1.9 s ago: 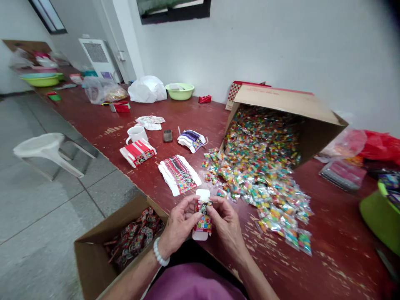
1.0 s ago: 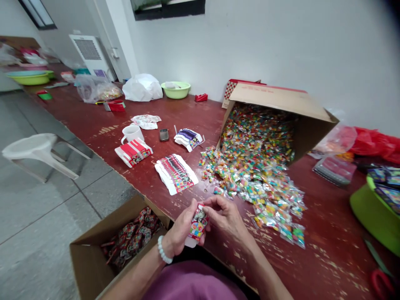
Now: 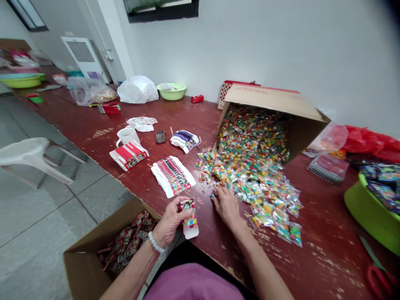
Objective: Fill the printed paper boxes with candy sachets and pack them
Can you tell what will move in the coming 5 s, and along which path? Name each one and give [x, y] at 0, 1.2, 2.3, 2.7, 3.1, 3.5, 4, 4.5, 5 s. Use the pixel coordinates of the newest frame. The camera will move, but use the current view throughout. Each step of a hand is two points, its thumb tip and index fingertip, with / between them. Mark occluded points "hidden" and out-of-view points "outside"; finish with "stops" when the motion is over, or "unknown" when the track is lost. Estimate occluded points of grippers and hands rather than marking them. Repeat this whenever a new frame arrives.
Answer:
small colorful printed paper box: [189, 217] [202, 225] [195, 228] [196, 229] [193, 228] [179, 224] hidden hidden hidden
small colorful printed paper box: hidden hidden hidden hidden hidden hidden [180, 186] [180, 192] [195, 226]
clear sachet of colorful candy: [214, 194] [212, 211] hidden hidden hidden hidden hidden hidden hidden
left hand: [195, 209]/[190, 200] [209, 232]/[208, 217] [197, 205]/[202, 199] [195, 200]/[208, 202] [199, 206]/[208, 204] [181, 200]/[188, 200] [149, 204]/[147, 195] [175, 196]/[171, 188] [201, 239]/[210, 231]
right hand: [215, 196]/[212, 189] [213, 208]/[214, 214] [203, 212]/[202, 207] [201, 214]/[201, 217] [199, 221]/[197, 221] [176, 238]/[176, 207] [186, 185]/[192, 177] [194, 186]/[196, 189] [203, 201]/[202, 201]

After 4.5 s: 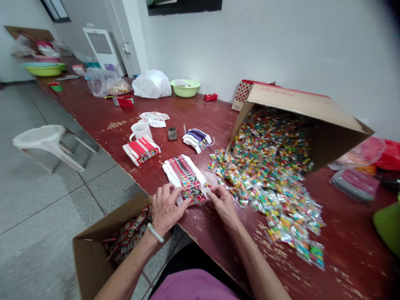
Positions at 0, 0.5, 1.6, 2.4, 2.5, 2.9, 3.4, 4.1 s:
small colorful printed paper box: [193, 194] [211, 235] [211, 229] [209, 236] [209, 236] [212, 237] [210, 238] [198, 219]
left hand: [187, 198]/[183, 189] [221, 253]/[228, 243] [217, 220]/[214, 208] [210, 211]/[221, 216] [211, 211]/[221, 214] [212, 213]/[227, 224] [216, 218]/[227, 217] [207, 214]/[204, 203]
right hand: [208, 190]/[209, 193] [221, 209]/[219, 208] [223, 212]/[218, 215] [221, 223]/[216, 223] [223, 223]/[218, 230] [222, 218]/[216, 219] [220, 218]/[215, 220] [212, 189]/[213, 185]

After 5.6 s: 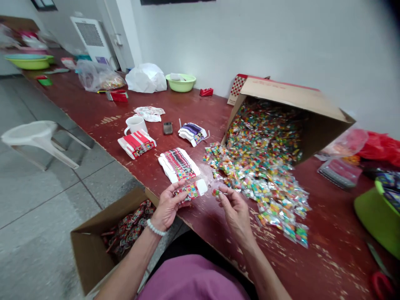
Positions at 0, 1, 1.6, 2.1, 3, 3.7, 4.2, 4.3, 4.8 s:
small colorful printed paper box: [189, 192] [209, 218] [205, 218] [206, 221] [211, 226] [205, 226] [179, 222] [150, 224] hidden
clear sachet of colorful candy: [216, 193] [213, 203] hidden hidden hidden hidden hidden hidden hidden
left hand: [190, 193]/[185, 184] [217, 224]/[219, 211] [208, 199]/[210, 203] [212, 201]/[214, 203] [211, 200]/[223, 202] [209, 206]/[216, 206] [184, 203]/[188, 199] [158, 206]/[158, 200] [164, 192]/[161, 178]
right hand: [219, 196]/[217, 190] [220, 200]/[219, 196] [217, 211]/[214, 213] [218, 211]/[215, 210] [217, 208]/[216, 213] [201, 237]/[206, 214] [178, 241]/[183, 202] [183, 205]/[189, 183] [189, 176]/[196, 172]

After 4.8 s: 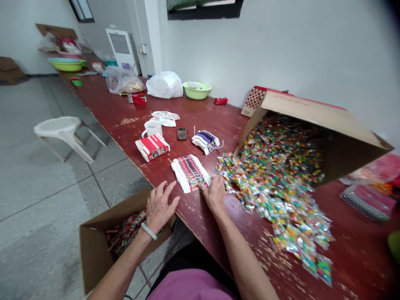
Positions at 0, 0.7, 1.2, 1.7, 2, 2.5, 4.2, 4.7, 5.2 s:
small colorful printed paper box: [197, 184] [211, 244] [207, 232] [218, 235] [217, 247] [217, 249] hidden hidden [183, 256]
left hand: [176, 197]/[174, 183] [219, 257]/[227, 255] [225, 243]/[221, 240] [220, 230]/[218, 213] [220, 225]/[221, 225] [217, 216]/[230, 224] unknown
right hand: [201, 184]/[209, 180] [222, 216]/[218, 216] [219, 226]/[212, 227] [225, 223]/[223, 213] [225, 225]/[224, 229] [227, 230]/[224, 225] unknown

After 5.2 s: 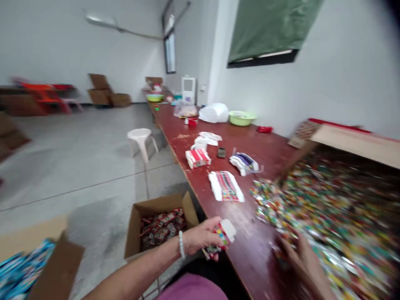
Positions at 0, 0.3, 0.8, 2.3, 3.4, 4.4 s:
small colorful printed paper box: [219, 238] [252, 243] [256, 244] [240, 246] hidden hidden
small colorful printed paper box: hidden hidden hidden hidden [233, 194] [236, 230]
clear sachet of colorful candy: [288, 236] [289, 242] [261, 234] hidden hidden hidden
left hand: [228, 250]/[228, 235] [262, 255]/[263, 246] [270, 255]/[267, 243] [244, 217]/[259, 231] [203, 205]/[201, 193] [242, 238]/[245, 245]
right hand: [285, 236]/[290, 231] [297, 236]/[293, 231] [279, 246]/[275, 233] [250, 230]/[250, 236] [241, 199]/[246, 193] [249, 211]/[245, 214]

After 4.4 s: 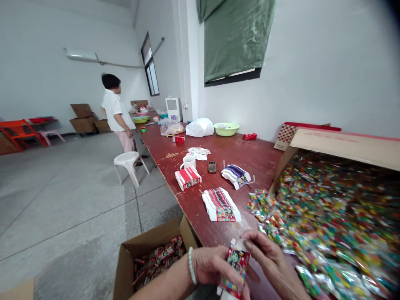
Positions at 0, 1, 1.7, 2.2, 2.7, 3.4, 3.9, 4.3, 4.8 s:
small colorful printed paper box: [235, 269] [264, 283] [259, 298] [250, 298] [254, 296] [248, 270] [250, 269] outside [257, 294]
clear sachet of colorful candy: hidden hidden hidden hidden hidden [295, 275] [276, 271] [264, 274] [263, 282]
left hand: [243, 282]/[249, 290] [266, 282]/[249, 245] [267, 279]/[262, 275] [253, 258]/[267, 269] [254, 258]/[270, 271] [259, 268]/[250, 252] [250, 262]/[237, 249] outside/[261, 288] outside/[267, 295]
right hand: [246, 240]/[243, 244] [275, 270]/[274, 250] [269, 274]/[269, 261] [267, 280]/[261, 284] [262, 271]/[263, 279] [297, 280]/[290, 263] [276, 270]/[278, 274] [270, 274]/[264, 271] [268, 281]/[266, 268]

